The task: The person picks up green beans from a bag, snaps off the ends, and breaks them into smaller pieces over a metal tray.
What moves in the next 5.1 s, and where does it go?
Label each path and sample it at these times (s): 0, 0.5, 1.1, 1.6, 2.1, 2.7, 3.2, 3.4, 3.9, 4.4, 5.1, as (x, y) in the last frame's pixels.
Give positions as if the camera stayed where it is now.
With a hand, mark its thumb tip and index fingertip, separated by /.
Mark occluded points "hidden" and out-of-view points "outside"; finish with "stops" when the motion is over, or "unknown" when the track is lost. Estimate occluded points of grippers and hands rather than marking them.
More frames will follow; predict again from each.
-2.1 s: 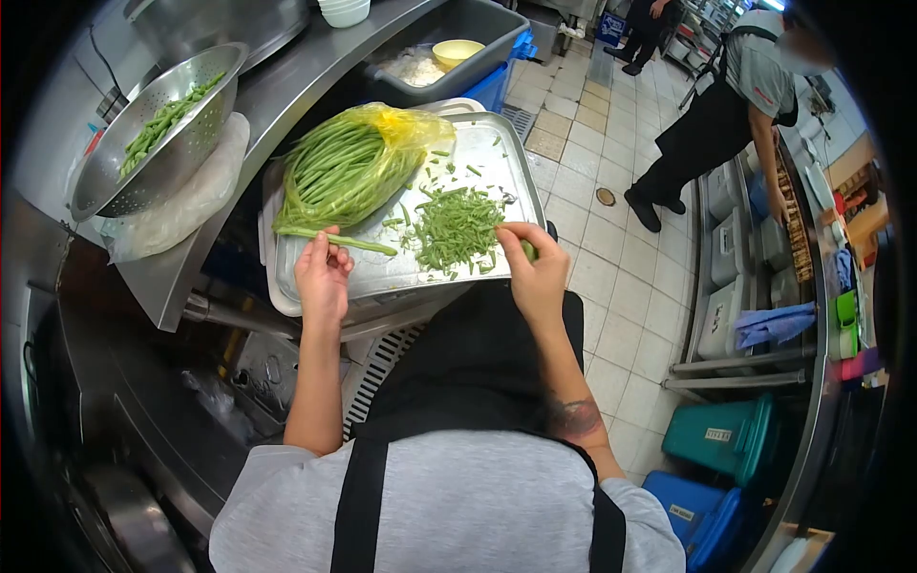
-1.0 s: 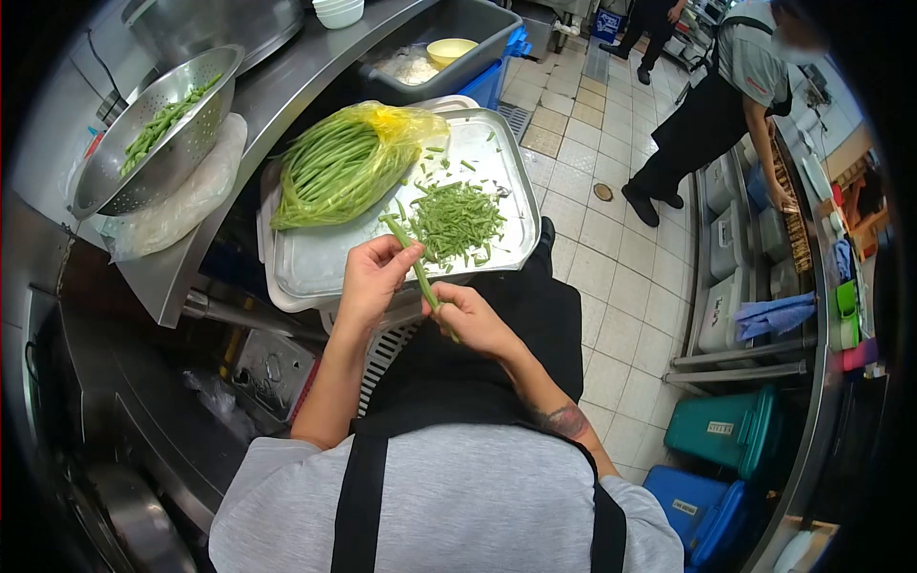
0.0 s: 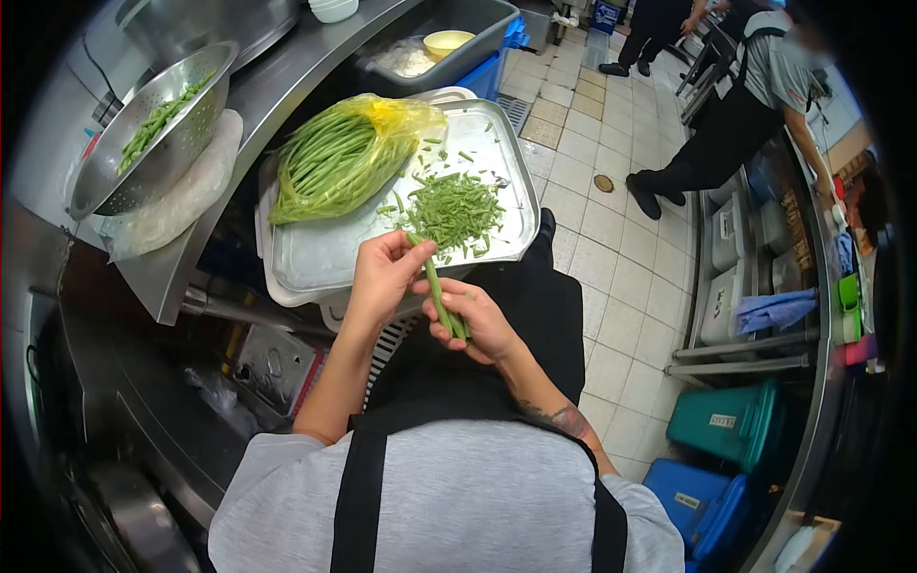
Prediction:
green bean: (433, 279) (417, 248) (446, 280) (452, 274) (450, 281) hidden hidden hidden hidden hidden hidden
handful of green bean pieces: (458, 327) (441, 343) (465, 310) (479, 292) (494, 271) (476, 285) (478, 273) (449, 231) hidden hidden hidden
left hand: (431, 241)/(426, 254) (416, 222)/(419, 232) (451, 257)/(450, 266) (462, 286)/(462, 285) (431, 264)/(463, 262) (451, 257)/(481, 254) (456, 245)/(482, 243) (420, 205)/(446, 202) (104, 70)/(75, 109) (342, 99)/(337, 99) (395, 113)/(400, 107)
right hand: (445, 291)/(419, 288) (430, 323)/(415, 320) (452, 281)/(436, 285) (429, 327)/(426, 341) (504, 246)/(482, 253) (516, 258)/(492, 220) (526, 239)/(507, 220) (550, 249)/(531, 229) (502, 272)/(482, 276) (515, 318)/(497, 323) (524, 280)/(514, 279)

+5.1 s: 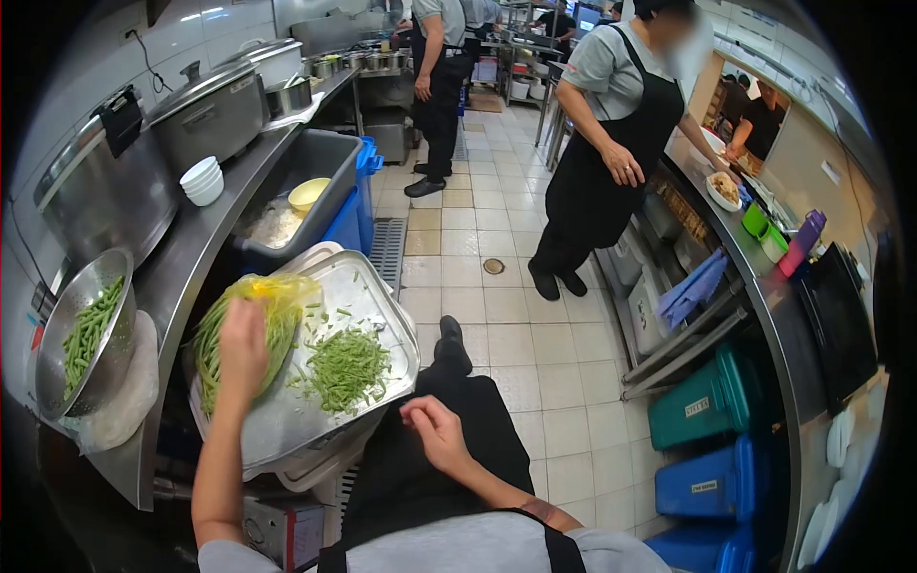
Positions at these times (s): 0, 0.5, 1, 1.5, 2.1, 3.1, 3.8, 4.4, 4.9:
green bean: hidden (377, 448) (339, 444) (302, 439) (330, 425) (354, 446) (317, 421) (335, 424) (333, 423)
left hand: (259, 314)/(262, 306) (379, 457)/(381, 453) (382, 441)/(384, 451) (243, 412)/(261, 420) (307, 411)/(310, 413) (351, 434)/(363, 427) (319, 425)/(333, 414) (326, 419)/(335, 416) (309, 415)/(320, 416)
right hand: (414, 411)/(406, 412) (388, 453)/(386, 444) (380, 432)/(384, 429) (313, 411)/(307, 392) (382, 452)/(378, 451) (386, 478)/(383, 474) (350, 402)/(339, 374) (363, 450)/(358, 457) (377, 450)/(363, 452)

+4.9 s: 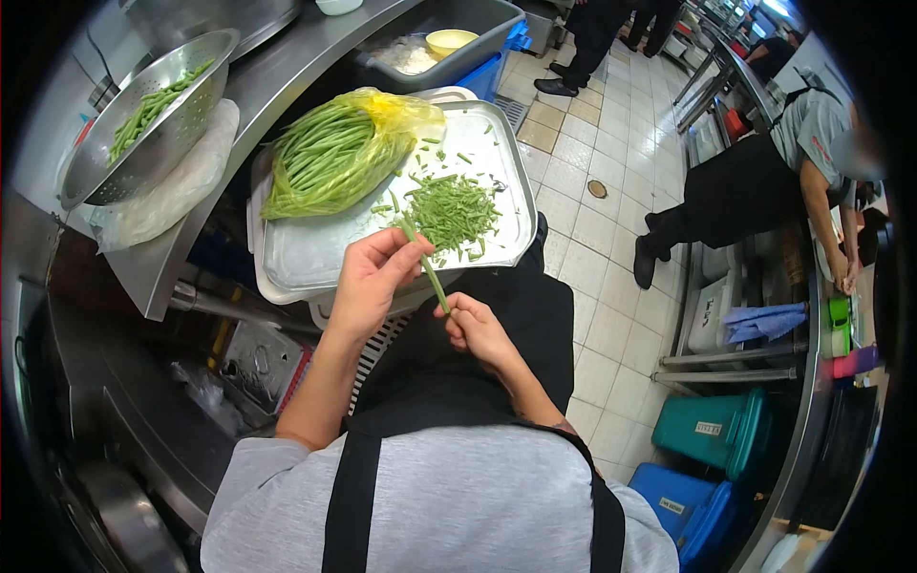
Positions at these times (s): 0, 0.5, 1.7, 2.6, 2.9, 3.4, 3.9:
green bean: (427, 266) (446, 279) hidden hidden hidden hidden hidden
green bean: hidden hidden hidden (454, 313) (458, 307) (366, 245) (377, 253)
small bunch of green bean pieces: hidden hidden hidden (492, 329) (504, 319) (537, 292) hidden
left hand: (418, 245)/(428, 251) (449, 276)/(451, 286) (331, 148)/(328, 138) (456, 324)/(463, 315) (465, 318)/(471, 308) (334, 225)/(345, 219) (343, 233)/(358, 231)
right hand: (452, 314)/(436, 311) (453, 299)/(437, 290) (461, 304)/(452, 317) (477, 325)/(467, 329) (488, 315)/(479, 320) (513, 279)/(500, 288) (428, 286)/(425, 286)

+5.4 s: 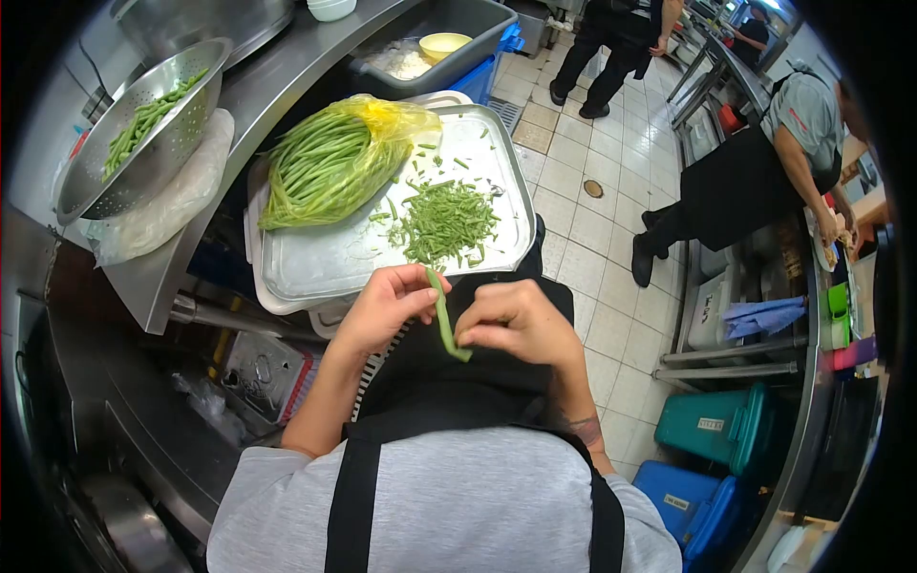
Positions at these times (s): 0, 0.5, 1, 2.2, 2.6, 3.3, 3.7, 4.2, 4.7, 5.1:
green bean: (444, 318) (443, 314) (433, 323) (449, 295) (465, 320) (435, 291) (448, 328) (445, 316) (456, 313) hidden
small bunch of green bean pieces: hidden hidden (561, 235) hidden hidden (492, 315) (493, 316) (511, 226) (480, 287) (460, 327)
left hand: (434, 290)/(444, 286) (427, 271)/(444, 268) (434, 294)/(445, 289) (448, 303)/(445, 297) (457, 322)/(461, 312) (417, 263)/(418, 262) (442, 287)/(443, 291) (434, 283)/(438, 287) (440, 283)/(444, 278) (340, 166)/(340, 159)
right hand: (469, 342)/(463, 332) (447, 359)/(441, 346) (526, 218)/(527, 215) (449, 310)/(439, 308) (453, 309)/(439, 310) (462, 318)/(464, 310) (460, 317)/(469, 316) (481, 225)/(501, 213) (451, 287)/(435, 312) (451, 333)/(445, 326)

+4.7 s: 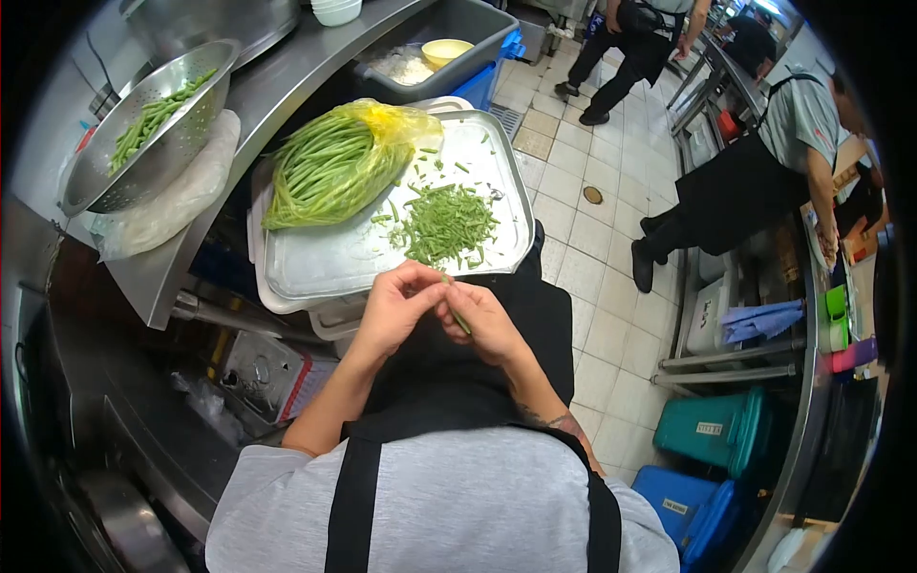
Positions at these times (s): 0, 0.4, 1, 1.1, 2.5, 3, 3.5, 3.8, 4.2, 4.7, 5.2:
green bean: hidden hidden hidden hidden (444, 313) (437, 311) (474, 317) (404, 273) (288, 247) (357, 241) (440, 261)
small bunch of green bean pieces: (479, 287) (459, 327) (470, 333) (476, 328) (493, 322) (503, 324) (508, 313) (509, 291) (524, 236) hidden hidden
left hand: (440, 282)/(444, 278) (344, 168)/(344, 161) (318, 149)/(315, 147) (315, 139)/(312, 134) (438, 321)/(441, 311) (444, 321)/(451, 309) (468, 329)/(473, 319) (375, 253)/(384, 250) (249, 250)/(259, 243) (316, 231)/(329, 224) (396, 248)/(414, 245)
right hand: (451, 286)/(435, 311) (450, 333)/(445, 325) (445, 338)/(448, 341) (452, 327)/(453, 332) (471, 322)/(467, 324) (485, 323)/(479, 324) (486, 310)/(475, 317) (488, 284)/(479, 292) (499, 230)/(492, 226) (415, 273)/(417, 273) (473, 262)/(475, 253)

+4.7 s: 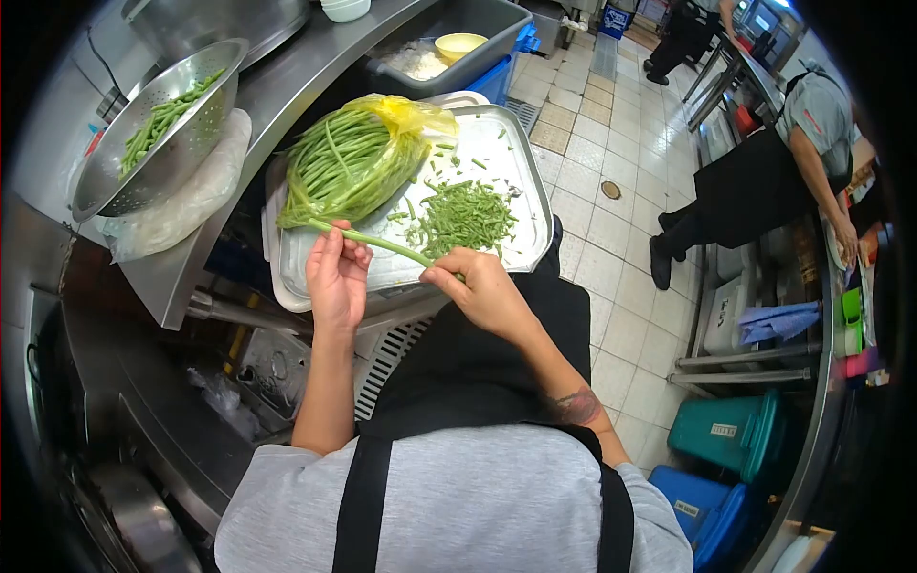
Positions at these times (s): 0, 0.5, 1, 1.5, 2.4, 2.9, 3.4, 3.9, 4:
green bean: (372, 241) (457, 262) (440, 319) (437, 289) (443, 305) (458, 301) (462, 294) hidden hidden
small bunch of green bean pieces: hidden hidden hidden hidden (474, 353) (477, 345) (473, 347) (481, 338) (489, 338)
left hand: (330, 231)/(343, 224) (412, 248)/(430, 244) (436, 280)/(449, 270) (416, 253)/(423, 255) (428, 256)/(423, 263) (458, 286)/(452, 286) (463, 294)/(454, 292) (459, 278)/(443, 273) (402, 187)/(386, 185)
right hand: (432, 274)/(433, 274) (491, 265)/(493, 255) (549, 207)/(531, 215) (470, 251)/(464, 255) (454, 321)/(438, 329) (459, 312)/(439, 300) (458, 321)/(447, 326) (483, 302)/(466, 315) (485, 305)/(470, 314)

